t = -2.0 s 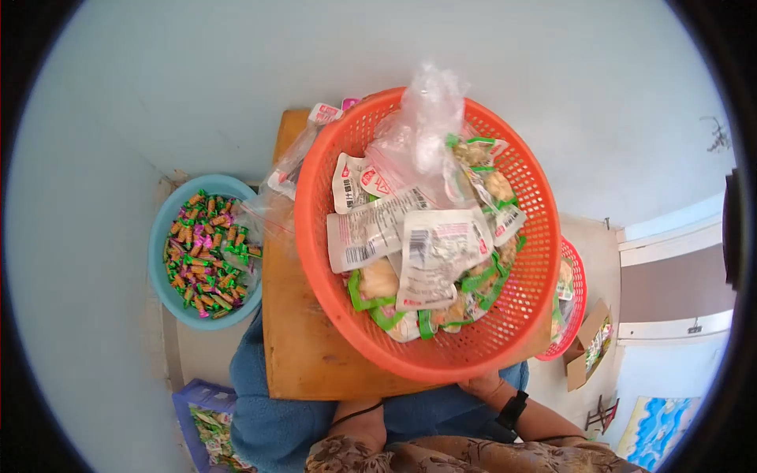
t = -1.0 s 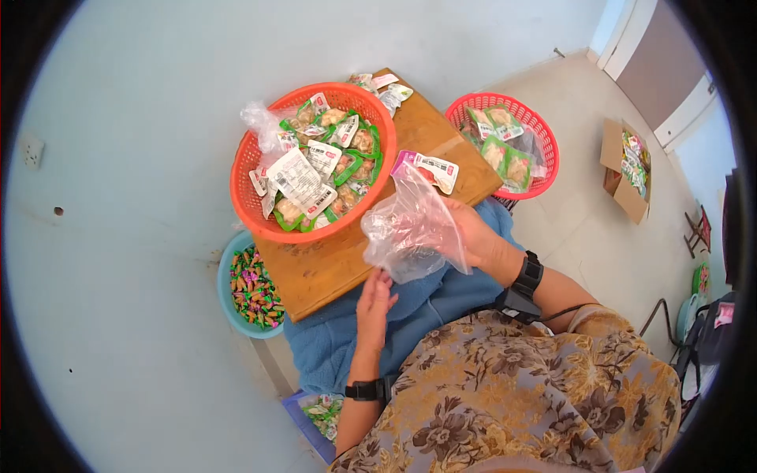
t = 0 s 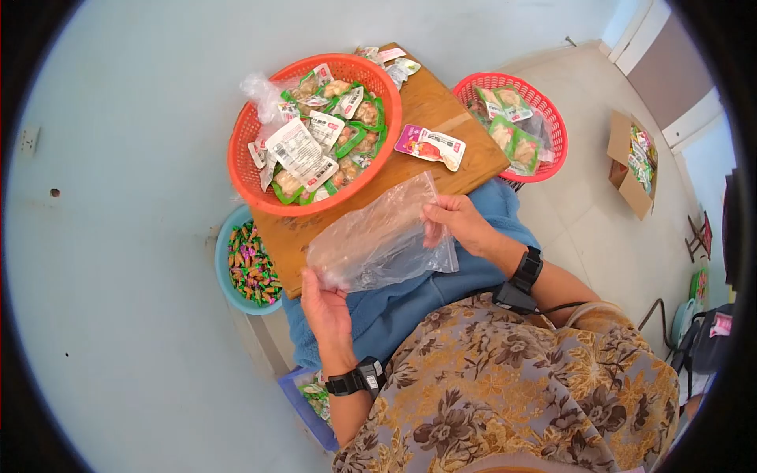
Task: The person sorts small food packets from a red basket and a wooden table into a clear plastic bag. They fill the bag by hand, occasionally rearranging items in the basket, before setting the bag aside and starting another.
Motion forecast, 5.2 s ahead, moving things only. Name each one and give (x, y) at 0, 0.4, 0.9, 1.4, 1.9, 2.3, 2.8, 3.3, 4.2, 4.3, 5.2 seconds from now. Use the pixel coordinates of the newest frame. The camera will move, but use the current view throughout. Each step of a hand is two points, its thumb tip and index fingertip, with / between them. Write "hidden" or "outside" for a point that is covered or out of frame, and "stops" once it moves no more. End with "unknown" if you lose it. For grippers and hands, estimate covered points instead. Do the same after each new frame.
clear plastic zip bag: (381, 236) (370, 240) (322, 269) (318, 273) (317, 274) (318, 279) (313, 274) (302, 272) (304, 277) (306, 275) (309, 274)
pink and white snack packet: (300, 154) (300, 154) (300, 154) (300, 154) (300, 154) (300, 154) (300, 154) (300, 154) (326, 167) stops
left hand: (308, 271)/(313, 262) (325, 285)/(324, 284) (286, 308)/(268, 306) (373, 270)/(354, 270) (363, 277)/(351, 276) (321, 283)/(317, 280) (339, 287)/(336, 287) (326, 282)/(325, 281) stops
right hand: (425, 205)/(423, 218) (411, 208)/(410, 219) (364, 245)/(366, 253) (352, 256)/(363, 261) (352, 253)/(359, 271) (361, 262)/(364, 250) (355, 242)/(351, 238) (314, 206)/(312, 187) (327, 164)/(321, 161) (346, 151)/(339, 154) (336, 167)/(340, 138)

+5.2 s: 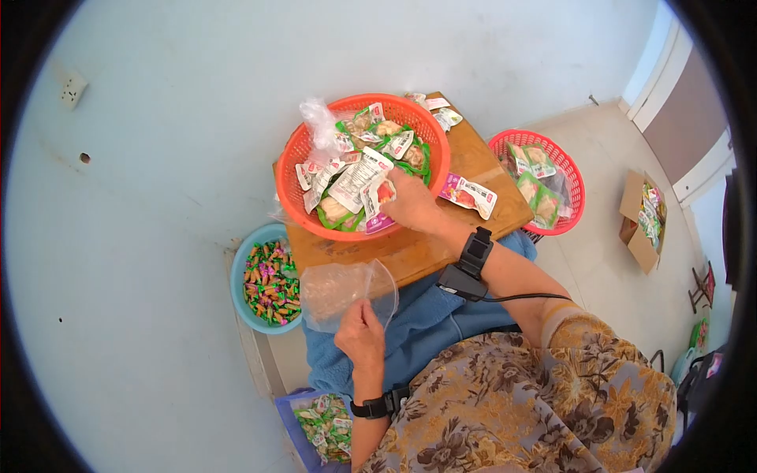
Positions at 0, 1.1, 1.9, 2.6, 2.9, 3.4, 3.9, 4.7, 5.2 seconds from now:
clear plastic zip bag: (347, 294) (349, 273) (361, 269) (373, 272) (374, 272) (372, 274) (366, 275) (355, 275) (352, 272)
pink and white snack packet: (378, 201) (403, 285) (340, 283) (341, 283) (353, 281) (351, 283) (345, 282) (332, 283) (337, 287)
pink and white snack packet: (468, 195) (468, 195) (468, 195) (468, 195) (468, 195) (463, 195) (474, 222) (382, 282) (353, 261)
left hand: (366, 305)/(364, 304) (386, 287)/(381, 280) (393, 282)/(390, 275) (392, 279)/(386, 271) (394, 283)/(385, 273) (392, 292)/(382, 280) (390, 291)/(384, 280) stops
right hand: (386, 201)/(392, 175) (413, 275)/(401, 264) (366, 274)/(357, 275) (367, 281)/(364, 277) (430, 272)/(430, 268) (475, 208)/(489, 189) (496, 219)/(500, 214) (408, 274)/(400, 269) (373, 266)/(365, 254)

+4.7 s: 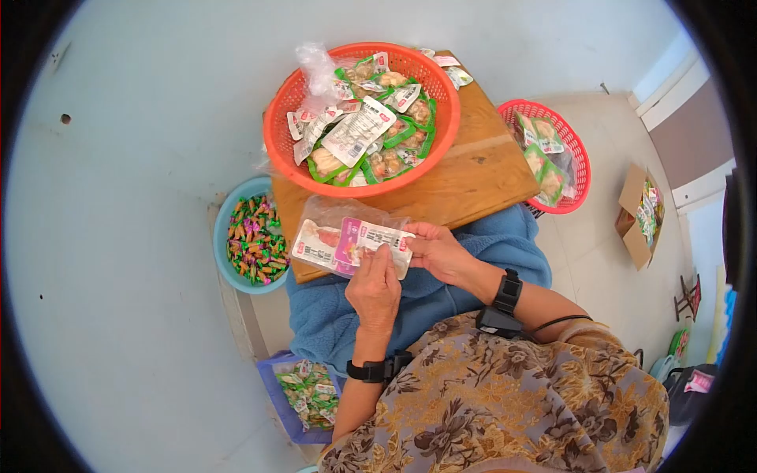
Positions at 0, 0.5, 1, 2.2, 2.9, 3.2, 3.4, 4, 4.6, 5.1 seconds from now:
pink and white snack packet: (319, 246) (324, 250) (325, 250) (326, 250) (325, 249) (322, 249) (320, 247) (328, 245) (327, 245) (334, 243)
pink and white snack packet: (375, 247) (343, 222) (342, 218) (343, 220) (345, 216) (350, 227) (367, 234) (466, 265) (471, 297) (456, 278)
right hand: (404, 239)/(395, 233) (366, 228)/(357, 214) (373, 229)/(376, 220) (372, 219)/(374, 225) (377, 213)/(379, 222) (384, 225)/(385, 229) (402, 235)/(400, 235) (457, 234)/(453, 232) (471, 294)/(468, 282) (477, 279)/(473, 278)

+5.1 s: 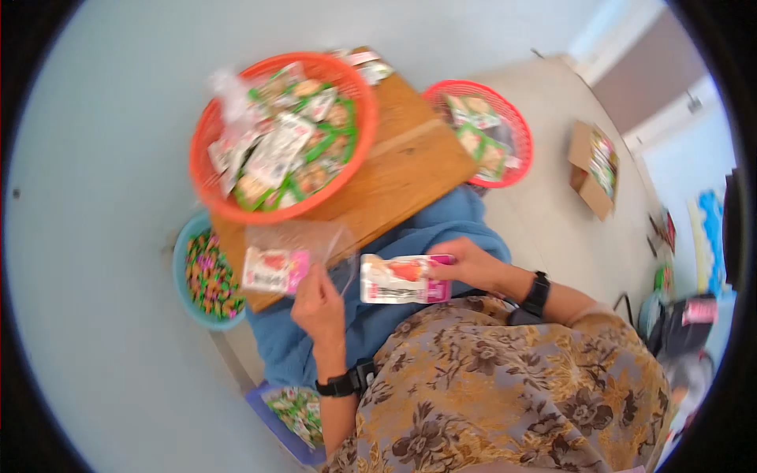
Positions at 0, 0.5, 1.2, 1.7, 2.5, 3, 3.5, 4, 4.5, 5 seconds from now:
pink and white snack packet: (406, 279) (356, 262) (296, 252) (282, 245) (284, 246) (277, 237) stops
left hand: (326, 272)/(322, 264) (322, 269)/(317, 256) (335, 277)/(331, 263) (330, 279)/(321, 267) (330, 294)/(320, 290) (333, 287)/(308, 268) (336, 282)/(298, 254) (340, 284)/(298, 257) (329, 299)/(305, 270) (317, 301)/(308, 285)
right hand: (427, 276)/(424, 274) (375, 255)/(359, 250) (316, 247)/(307, 239) (310, 248)/(301, 231) (312, 260)/(308, 232) (309, 251)/(306, 229) (313, 254)/(310, 245) (314, 261)/(306, 250) (324, 255)/(308, 238) (317, 267)/(302, 243)

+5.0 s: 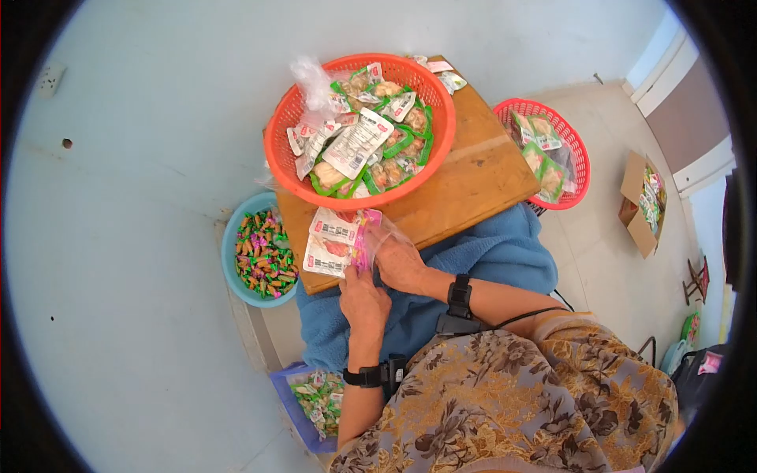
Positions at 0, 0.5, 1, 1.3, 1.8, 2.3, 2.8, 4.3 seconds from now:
pink and white snack packet: (357, 143) (357, 143) (356, 143) (349, 155) (412, 224) (426, 242) (473, 257) (331, 253)
left hand: (374, 289)/(368, 273) (377, 269)/(372, 274) (386, 273)/(382, 280) (395, 275)/(384, 273) (434, 253)/(392, 224) (424, 247)/(423, 236) (415, 287)/(391, 279) (394, 267)/(389, 263)
right hand: (378, 258)/(368, 233) (387, 249)/(383, 244) (374, 140)/(385, 126) (373, 145)/(383, 145) (419, 217)/(429, 222) (470, 226)/(459, 224) (497, 251)/(485, 250) (356, 258)/(347, 248)

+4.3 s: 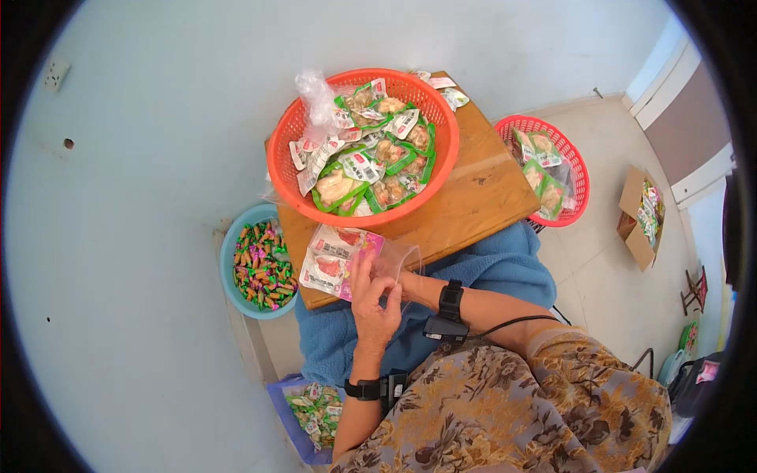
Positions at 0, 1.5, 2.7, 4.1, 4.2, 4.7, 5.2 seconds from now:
clear plastic zip bag: (357, 266) (358, 263) (376, 263) stops
pink and white snack packet: (345, 242) (343, 242) (365, 238) (359, 239) (357, 239) (352, 239) hidden
pink and white snack packet: (332, 270) (333, 266) (353, 270) stops
pink and white snack packet: (317, 164) (316, 166) (439, 280) (458, 278) (449, 279) (407, 275) (353, 252)
left hand: (396, 285)/(391, 281) (391, 282)/(388, 281) (441, 279)/(437, 265) (418, 279)/(398, 264) (412, 281)/(397, 266) (401, 279)/(399, 272) (406, 283)/(405, 277)
right hand: (357, 275)/(347, 265) (346, 156)/(335, 149) (437, 244)/(440, 236) (485, 264)/(476, 266) (475, 265)/(466, 267) (438, 263)/(423, 261) (380, 244)/(368, 239)

